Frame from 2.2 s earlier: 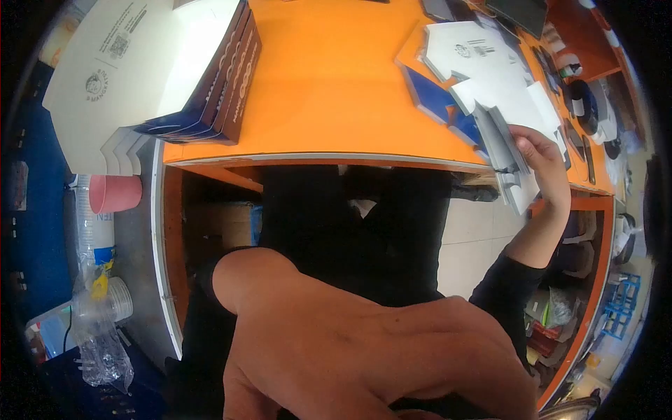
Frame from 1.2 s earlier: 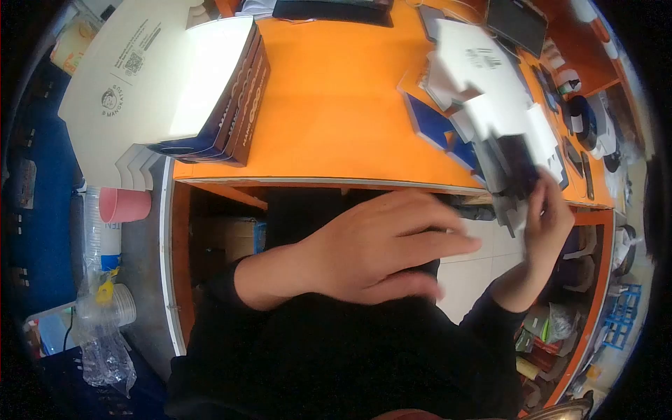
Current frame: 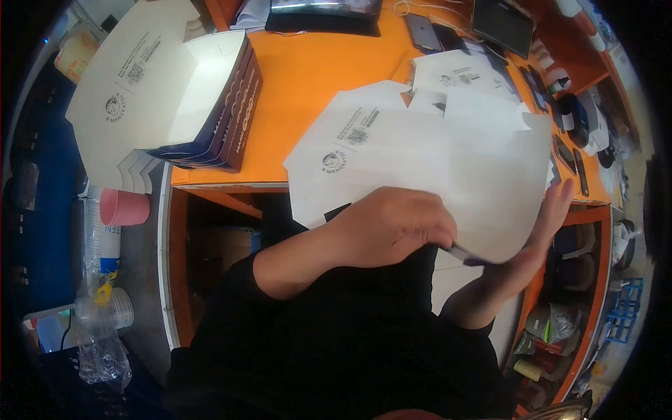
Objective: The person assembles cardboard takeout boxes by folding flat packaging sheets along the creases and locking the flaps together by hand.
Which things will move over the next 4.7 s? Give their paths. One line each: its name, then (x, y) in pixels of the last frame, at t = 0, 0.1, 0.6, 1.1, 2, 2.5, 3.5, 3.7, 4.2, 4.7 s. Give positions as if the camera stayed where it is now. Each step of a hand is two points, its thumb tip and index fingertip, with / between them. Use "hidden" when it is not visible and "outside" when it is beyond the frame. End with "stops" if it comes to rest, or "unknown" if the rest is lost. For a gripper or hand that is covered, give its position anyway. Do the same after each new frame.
white, blue and orange cardboard takeout box: (436, 163) (437, 184) (445, 251) (516, 162) (492, 161) (480, 138) (417, 185) (406, 188) (437, 182) (381, 129)
left hand: (443, 242)/(444, 238) (430, 275)/(432, 272) (460, 253)/(453, 223) (543, 205)/(542, 210) (479, 230)/(476, 214) (479, 234)/(473, 207) (354, 157)/(351, 138) (321, 143)/(336, 125) (365, 277)/(356, 144) (333, 254)/(280, 142)
right hand: (527, 228)/(537, 185) (560, 212)/(551, 178) (565, 298)/(572, 227) (497, 375)/(547, 340) (551, 222)/(562, 206) (506, 221)/(517, 211) (473, 220)/(487, 176) (471, 209)/(484, 169) (519, 264)/(495, 171) (440, 251)/(481, 137)

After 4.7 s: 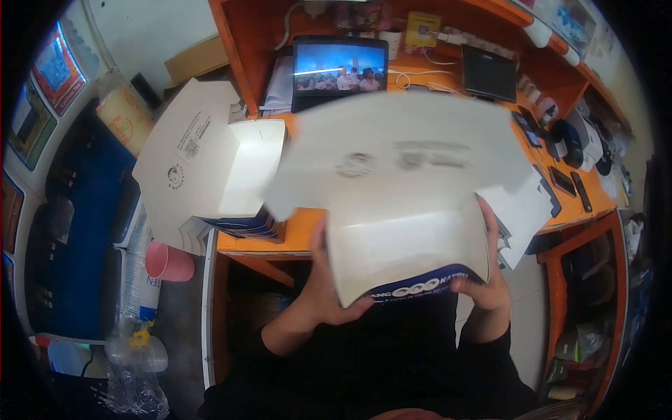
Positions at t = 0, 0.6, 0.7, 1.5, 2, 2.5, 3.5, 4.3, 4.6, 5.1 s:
white, blue and orange cardboard takeout box: (404, 210) (144, 128) (157, 96) (209, 151) (222, 155) (236, 159) (223, 171) stops
white, blue and orange cardboard takeout box: (522, 210) (522, 210) (522, 210) (522, 210) (522, 210) (522, 210) (490, 178) (491, 175) (490, 158) (435, 216)
left hand: (372, 301)/(327, 219) (255, 251)/(201, 239) (252, 229)/(234, 216) (256, 229)/(246, 226) (253, 236)/(250, 228) (280, 238)/(258, 240) (354, 273)/(343, 262) (408, 293)/(414, 277) (425, 290)/(434, 275) (441, 249)/(440, 250)
right hand: (451, 286)/(475, 197) (187, 219)/(198, 190) (132, 147)/(159, 102) (221, 205)/(227, 196) (209, 241)/(234, 221) (280, 109)/(290, 119) (494, 219)/(495, 208) (517, 198)/(513, 197) (529, 211)/(529, 201) (514, 293)/(518, 263)

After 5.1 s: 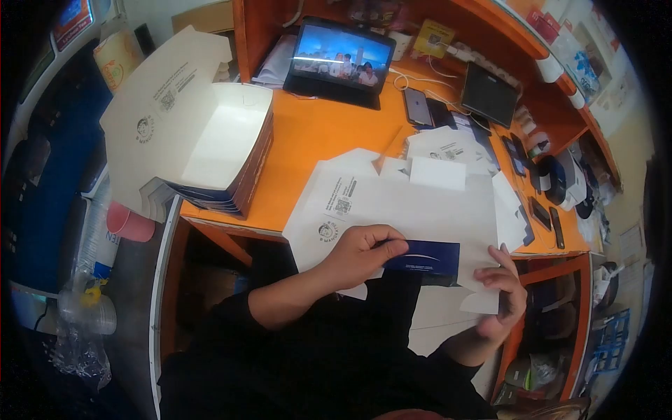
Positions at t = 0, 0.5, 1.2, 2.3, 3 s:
white, blue and orange cardboard takeout box: (410, 215) (413, 228) (481, 194) (476, 228) (451, 192)
left hand: (408, 252)/(407, 252) (416, 286)/(421, 282) (495, 244)/(500, 249) (441, 271)/(444, 258) (449, 283)/(457, 256)
right hand: (479, 309)/(487, 280) (495, 279)/(503, 242) (455, 381)/(483, 340) (514, 276)/(521, 264) (469, 266)/(483, 236)

